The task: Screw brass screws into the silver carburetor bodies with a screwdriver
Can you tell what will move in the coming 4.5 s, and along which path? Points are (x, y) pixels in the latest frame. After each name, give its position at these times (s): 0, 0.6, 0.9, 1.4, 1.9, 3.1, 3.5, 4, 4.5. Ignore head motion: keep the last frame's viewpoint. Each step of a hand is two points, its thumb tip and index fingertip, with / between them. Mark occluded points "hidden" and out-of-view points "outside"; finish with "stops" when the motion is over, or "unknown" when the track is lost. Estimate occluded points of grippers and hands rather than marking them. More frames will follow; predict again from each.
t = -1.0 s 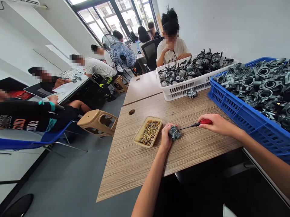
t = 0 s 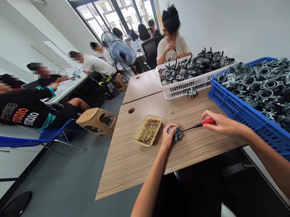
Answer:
right hand: (203, 125)/(204, 123) (202, 122)/(207, 124) (202, 122)/(207, 123) (201, 122)/(207, 123) (201, 124)/(204, 121) (199, 121)/(203, 120) stops

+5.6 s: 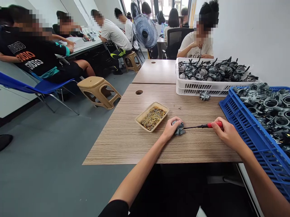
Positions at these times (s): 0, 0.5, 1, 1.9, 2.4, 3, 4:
left hand: (181, 120)/(182, 123) (179, 119)/(181, 122) (180, 120)/(181, 123) (184, 124)/(184, 126) (185, 125)/(184, 126) (185, 124)/(183, 125) (177, 118)/(178, 121)
right hand: (210, 123)/(214, 127) (209, 126)/(212, 126) (210, 125)/(213, 126) (209, 122)/(214, 128) (209, 127)/(210, 130) (209, 127)/(209, 130) (208, 124)/(212, 131)

